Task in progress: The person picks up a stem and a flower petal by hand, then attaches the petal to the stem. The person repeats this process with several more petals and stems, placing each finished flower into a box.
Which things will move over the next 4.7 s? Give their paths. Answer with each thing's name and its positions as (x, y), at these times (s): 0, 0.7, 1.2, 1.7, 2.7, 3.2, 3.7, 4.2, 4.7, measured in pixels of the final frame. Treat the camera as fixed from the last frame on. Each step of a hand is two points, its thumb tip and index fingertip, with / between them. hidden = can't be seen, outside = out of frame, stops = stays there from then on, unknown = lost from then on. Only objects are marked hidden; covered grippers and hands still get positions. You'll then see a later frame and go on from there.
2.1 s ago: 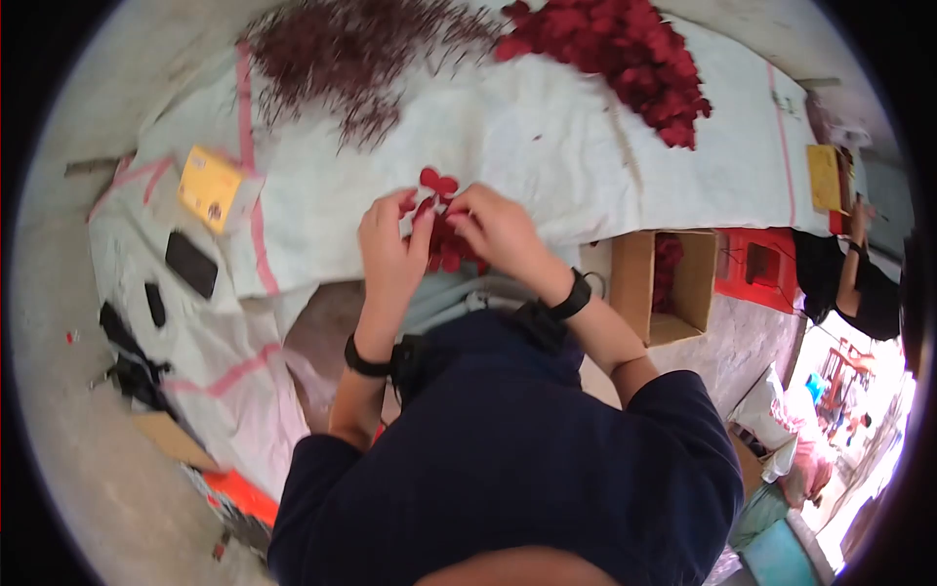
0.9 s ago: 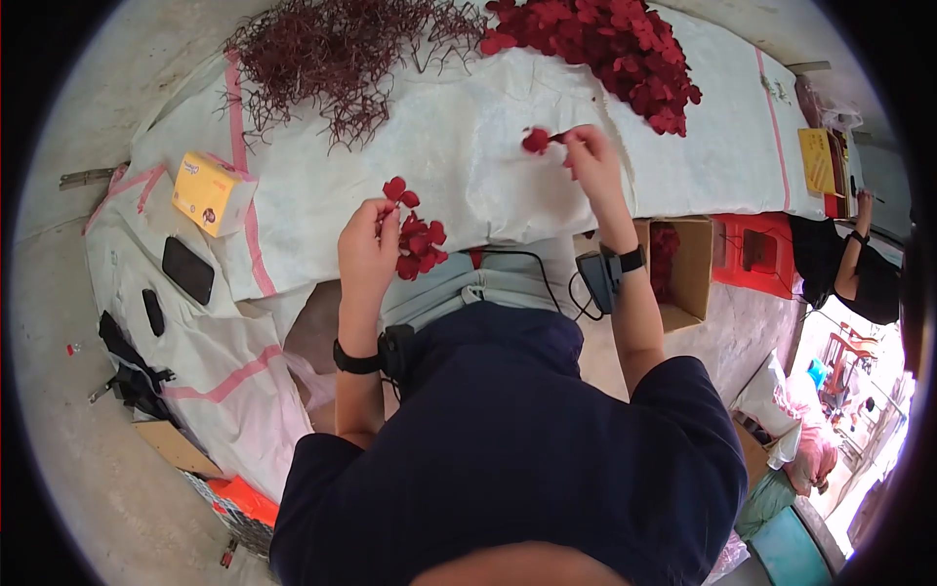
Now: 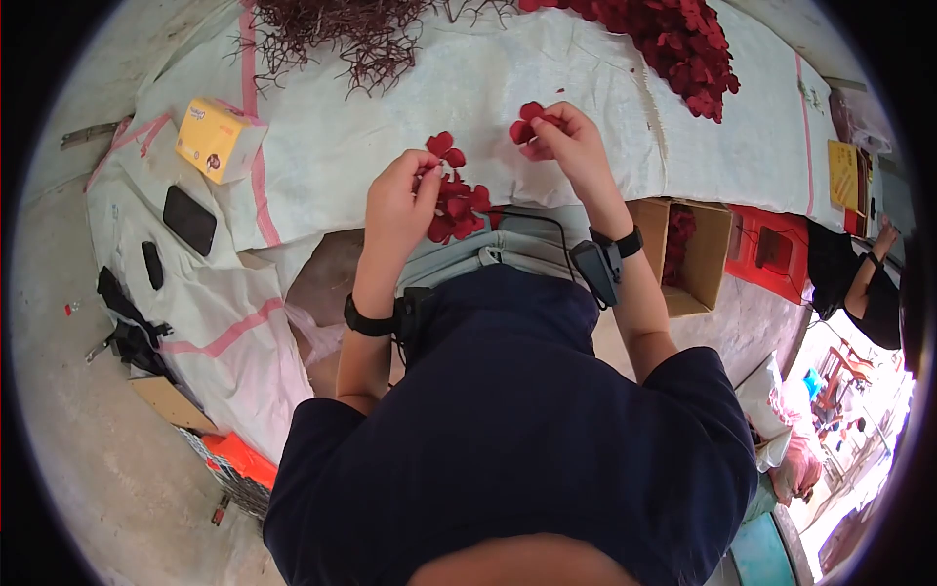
red flower sprig: (454, 193) (472, 186) (471, 189) (465, 197) (467, 189) (470, 186) (471, 187) (469, 193) (440, 165)
red fabric petal: (529, 126) (489, 141) (481, 148) (472, 142) (478, 139) (480, 144) (480, 150) (478, 159) (444, 127)
left hand: (436, 168)/(434, 164) (457, 169)/(460, 161) (450, 168)/(452, 160) (453, 169)/(451, 165) (459, 172)/(457, 166) (458, 171)/(458, 164) (458, 173)/(458, 167) (455, 175)/(460, 171) (418, 136)/(424, 128)
right hand: (537, 119)/(533, 118) (491, 144)/(479, 138) (485, 148)/(471, 146) (477, 148)/(474, 151) (476, 146)/(471, 146) (478, 149)/(478, 149) (479, 155)/(476, 153) (477, 161)/(475, 159) (525, 97)/(517, 93)

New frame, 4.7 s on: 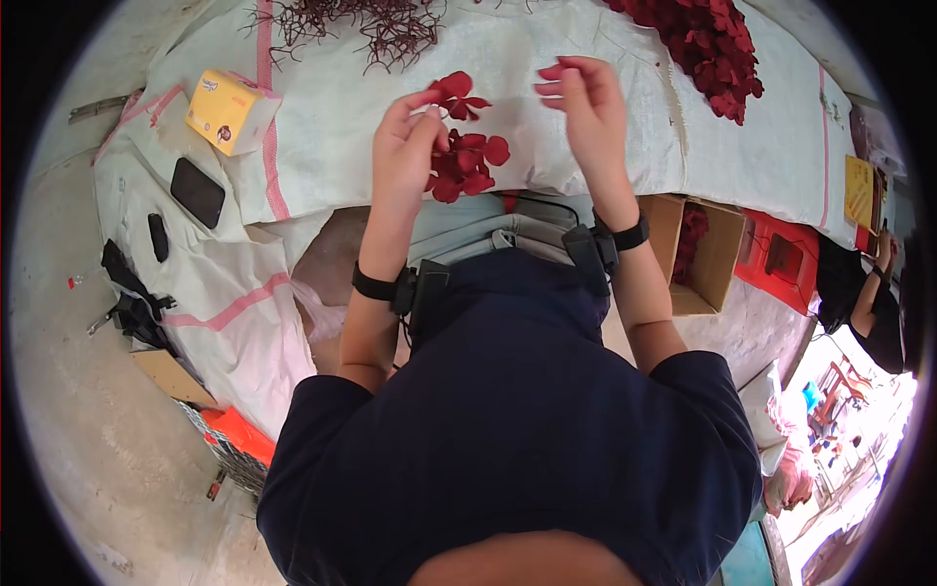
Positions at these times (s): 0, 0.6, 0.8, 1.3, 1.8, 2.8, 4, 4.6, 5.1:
red flower sprig: (460, 144) (474, 109) (500, 114) (723, 219) hidden hidden hidden hidden hidden
dark branched stem: hidden hidden hidden hidden hidden (529, 61) (428, 118) (422, 131) (415, 146)
pile of red fabric petals: (700, 37) (700, 37) (700, 37) (700, 37) (700, 37) (700, 37) (700, 37) (683, 2) (654, 13)
left hand: (438, 113)/(445, 105) (446, 122)/(442, 109) (484, 136)/(480, 123) (440, 119)/(444, 106) (431, 116)/(435, 105) (467, 103)/(462, 79) (406, 110)/(417, 100) (396, 120)/(407, 110) (392, 133)/(397, 121)
right hand: (551, 81)/(543, 76) (462, 148)/(451, 139) (483, 144)/(481, 114) (716, 238)/(714, 229) (748, 216)/(745, 209) (559, 59)/(564, 63) (617, 47)/(626, 36) (647, 21)/outside (608, 47)/outside

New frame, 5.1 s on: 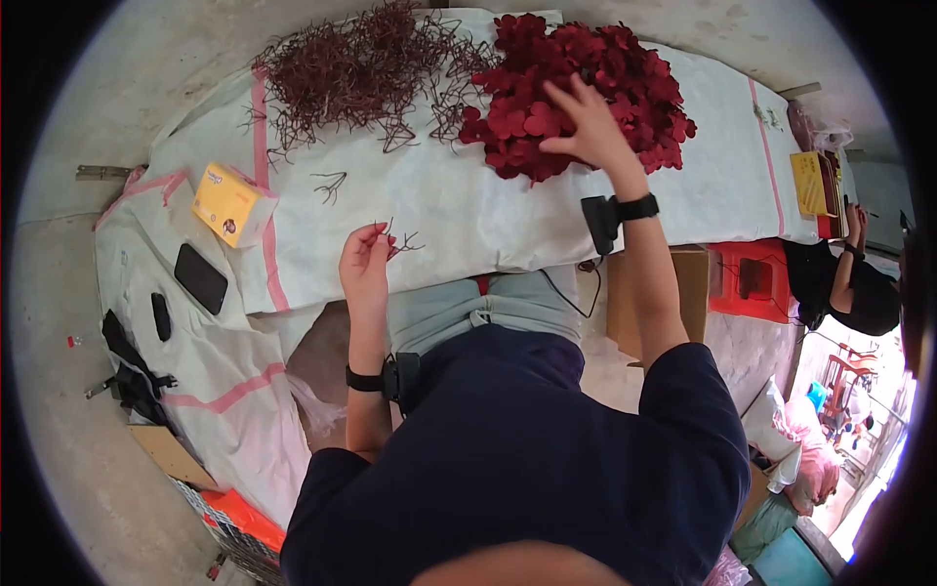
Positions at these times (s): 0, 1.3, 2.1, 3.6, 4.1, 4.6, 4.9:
dark branched stem: (398, 243) (432, 256) (433, 260) (437, 260) (451, 259) stops
red fabric petal: hidden (586, 136) (448, 227) (450, 229) (453, 215) (453, 217) (451, 223)
pile of red fabric petals: (578, 97) (553, 129) stops
left hand: (379, 233)/(382, 222) (422, 239)/(429, 241) (430, 231)/(437, 239) (426, 232)/(427, 227) (443, 243)/(445, 243) (436, 238)/(442, 244) (435, 242)/(444, 249)
right hand: (548, 133)/(551, 86) (593, 121)/(594, 122) (458, 214)/(454, 196) (454, 220)/(447, 222) (457, 218)/(452, 217) (455, 222)/(456, 225) (454, 227)/(456, 229)

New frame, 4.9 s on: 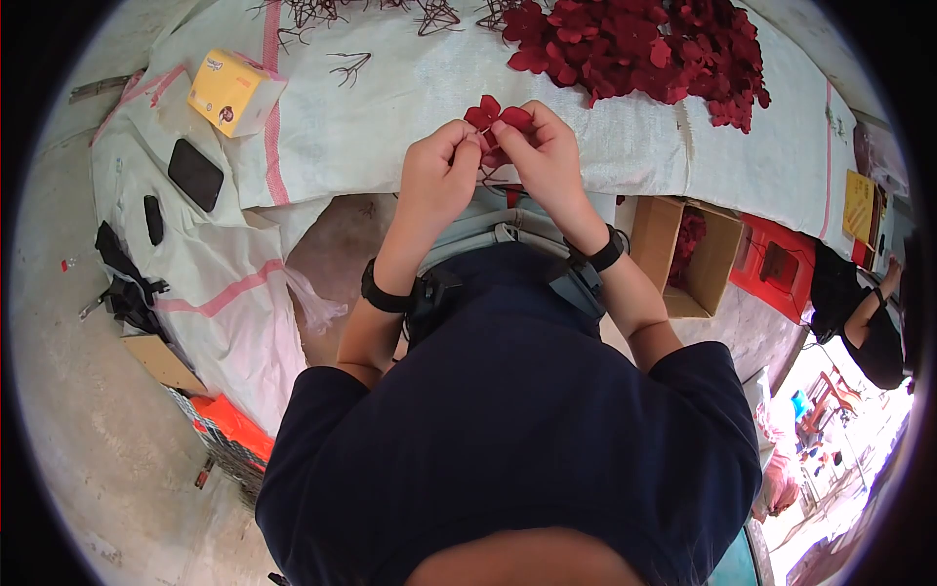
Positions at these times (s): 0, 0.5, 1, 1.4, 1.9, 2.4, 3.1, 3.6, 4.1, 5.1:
red fabric petal: (495, 119) (492, 120) (492, 135) (502, 120) (500, 122) (502, 132) (509, 129) (508, 130) (507, 134) (498, 123)
right hand: (498, 123)/(500, 126) (494, 127)/(496, 127) (491, 132)/(494, 132) (501, 125)/(508, 127) (497, 130)/(505, 129) (502, 136)/(507, 132) (507, 135)/(520, 139) (506, 135)/(519, 138) (502, 138)/(512, 139) (497, 127)/(503, 125)

